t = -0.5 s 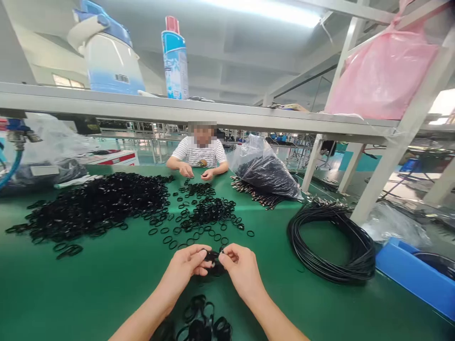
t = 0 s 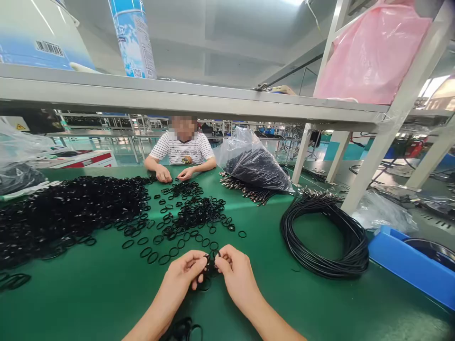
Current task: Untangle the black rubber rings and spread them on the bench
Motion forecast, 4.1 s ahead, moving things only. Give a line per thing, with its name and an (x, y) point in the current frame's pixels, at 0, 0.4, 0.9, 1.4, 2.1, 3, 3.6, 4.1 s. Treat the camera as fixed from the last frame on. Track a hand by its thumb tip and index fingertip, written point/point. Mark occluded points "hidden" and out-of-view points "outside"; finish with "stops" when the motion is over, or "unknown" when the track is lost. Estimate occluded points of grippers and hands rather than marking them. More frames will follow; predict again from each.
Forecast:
tangled bunch of black rubber rings: (211, 262) (217, 265) (208, 273) (206, 270) (220, 257) (216, 262) (216, 262) hidden
tangled bunch of black rubber rings: (183, 329) (183, 329) (183, 329) (183, 329) (183, 329) (183, 329) (183, 329) (205, 278)
left hand: (208, 258)/(207, 263) (198, 253)/(198, 265) (206, 263)/(206, 268) (199, 260)/(202, 259) (207, 273)/(206, 278) (157, 245)/(162, 239) (171, 249)/(175, 247) (190, 257)/(189, 263)
right hand: (220, 259)/(219, 267) (229, 263)/(213, 255) (217, 264)/(212, 271) (206, 275)/(204, 270) (228, 253)/(221, 256) (231, 277)/(234, 290) (208, 316)/(193, 320) (209, 279)/(205, 278)

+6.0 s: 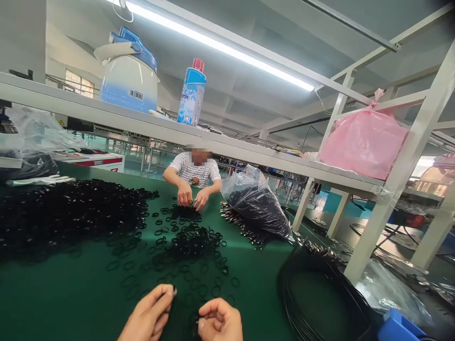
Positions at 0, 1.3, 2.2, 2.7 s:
tangled bunch of black rubber rings: (196, 325) (200, 315) (206, 317) (211, 314)
single black rubber ring: hidden (187, 311) (177, 304) (178, 294)
left hand: (180, 283)/(173, 302) (195, 300)/(189, 320) (186, 298)/(181, 309) (186, 288)/(177, 303)
right hand: (194, 320)/(200, 313) (203, 310)/(203, 304) (208, 312)/(203, 316) (209, 313)/(207, 316)

